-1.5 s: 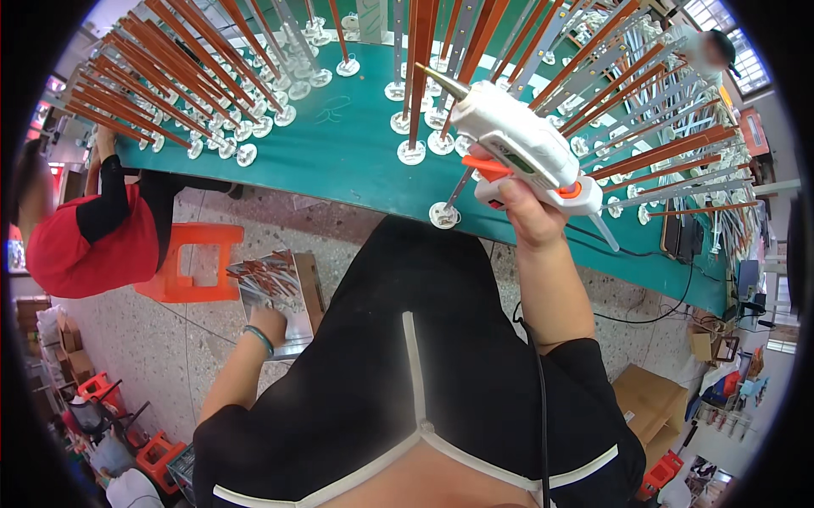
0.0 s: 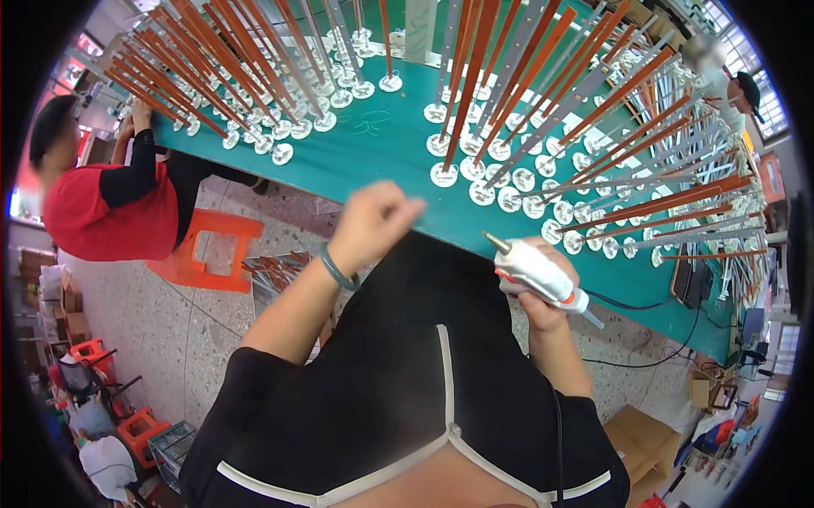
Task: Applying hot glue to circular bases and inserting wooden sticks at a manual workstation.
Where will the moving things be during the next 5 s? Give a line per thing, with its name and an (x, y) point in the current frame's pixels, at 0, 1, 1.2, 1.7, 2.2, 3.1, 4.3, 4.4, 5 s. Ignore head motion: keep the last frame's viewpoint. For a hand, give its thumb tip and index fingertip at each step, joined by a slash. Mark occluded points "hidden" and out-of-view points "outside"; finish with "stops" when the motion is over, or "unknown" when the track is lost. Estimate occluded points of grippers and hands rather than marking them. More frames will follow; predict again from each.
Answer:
white hot glue gun: (539, 276) (495, 254) (484, 250) (477, 242) (467, 235) stops
brown and grey stick on round white base: (387, 41) (380, 124) (435, 134) (423, 128) (423, 127) (427, 125) (408, 128) stops
left hand: (415, 202)/(406, 204) (402, 187)/(401, 175) (415, 205)/(413, 192) (420, 196)/(414, 187) (419, 196)/(414, 188) (421, 195)/(415, 188) (412, 195)/(423, 188) stops
right hand: (513, 293)/(521, 266) (481, 278)/(487, 260) (470, 275)/(476, 257) (466, 260)/(474, 252) (456, 250)/(469, 243) (455, 251)/(473, 247) (459, 251)/(467, 240) stops

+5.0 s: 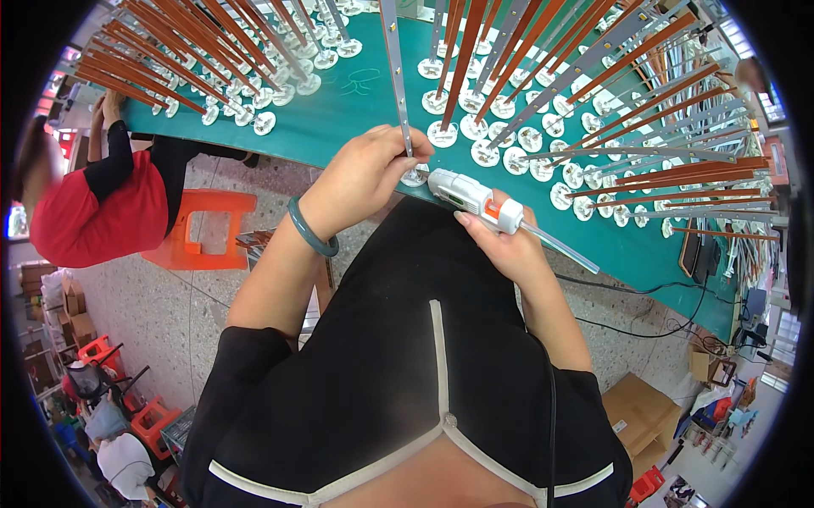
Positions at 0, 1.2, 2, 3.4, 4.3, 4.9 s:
white hot glue gun: (474, 201) (476, 200) (475, 201) (525, 206) (523, 210) (473, 206)
brown and grey stick on round white base: (398, 84) (385, 86) (377, 85) (419, 20) (421, 49) (421, 49)
brown and grey stick on round white base: hidden hidden hidden hidden (336, 14) (382, 86)
left hand: (410, 159)/(422, 150) (409, 161)/(421, 151) (405, 160)/(422, 150) (424, 57)/(423, 48) (355, 33)/(355, 23) (393, 144)/(360, 84)
right hand: (463, 217)/(471, 204) (464, 217)/(470, 203) (463, 220)/(471, 205) (511, 224)/(502, 197) (507, 230)/(499, 198) (465, 227)/(467, 212)

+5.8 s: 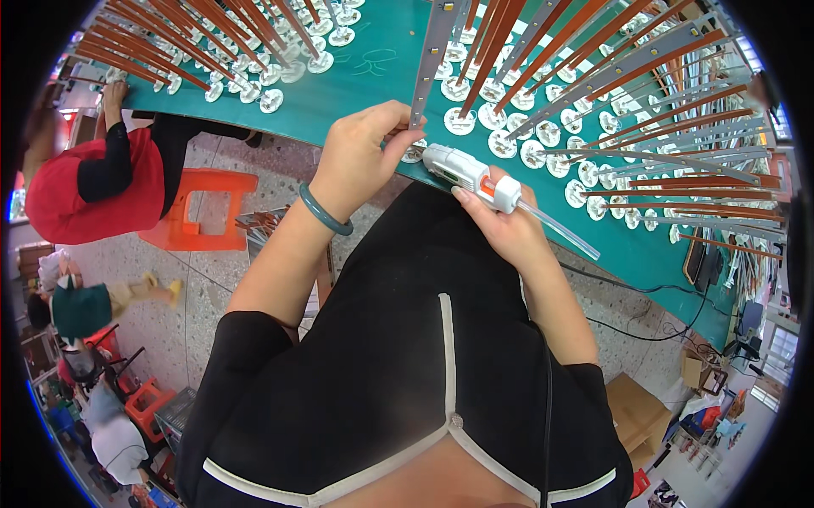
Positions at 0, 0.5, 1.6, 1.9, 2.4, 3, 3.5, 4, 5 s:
white hot glue gun: (471, 177) (475, 177) (472, 177) (472, 177) (474, 179) (474, 181) (523, 193) (527, 191) (532, 196)
brown and grey stick on round white base: (429, 66) (429, 67) (401, 64) (406, 65) (412, 66) (402, 68) (435, 39) (441, 29) (441, 29)
left hand: (419, 129)/(416, 120) (420, 131)/(418, 121) (411, 134)/(425, 128) (413, 133)/(425, 126) (414, 134)/(428, 124) (411, 132)/(423, 122) (431, 71)/(428, 63) (436, 84)/(410, 50) (295, 43)/(285, 29)
right hand: (458, 193)/(471, 186) (464, 194)/(469, 180) (461, 195)/(467, 177) (461, 194)/(466, 176) (461, 197)/(468, 178) (462, 199)/(467, 180) (510, 211)/(503, 179) (515, 211)/(503, 177) (524, 220)/(507, 183)

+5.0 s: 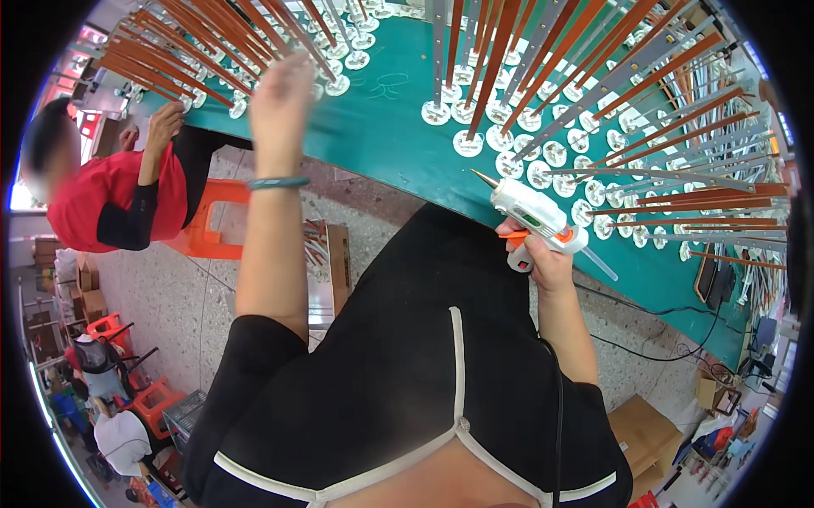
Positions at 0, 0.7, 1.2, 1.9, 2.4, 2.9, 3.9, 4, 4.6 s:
white hot glue gun: (537, 216) (532, 219) (529, 218) (531, 222) (531, 219) (493, 211) (481, 204) (481, 204) (493, 200)
brown and grey stick on round white base: hidden (305, 34) (316, 55) (340, 93) (374, 92) (415, 91) (446, 92) (446, 92) (423, 92)
left hand: (310, 69)/(301, 55) (343, 74)/(321, 63) (362, 93)/(343, 110) (378, 139)/(377, 146) (424, 165)/(422, 156) (419, 159)/(415, 154) (423, 160)/(421, 155) stops
right hand: (527, 239)/(513, 204) (519, 240)/(510, 205) (514, 241)/(509, 208) (517, 245)/(511, 211) (520, 241)/(513, 204) (481, 231)/(485, 217) (468, 220)/(479, 208) (468, 220)/(478, 208) (477, 217)/(481, 206)

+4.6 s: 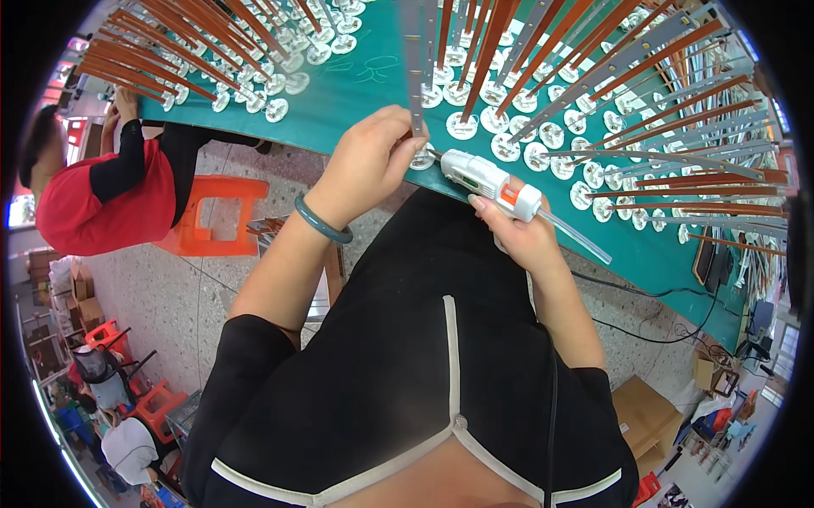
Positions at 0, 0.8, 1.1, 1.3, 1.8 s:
brown and grey stick on round white base: (415, 74) (367, 75) (357, 74) (358, 75) (366, 76)

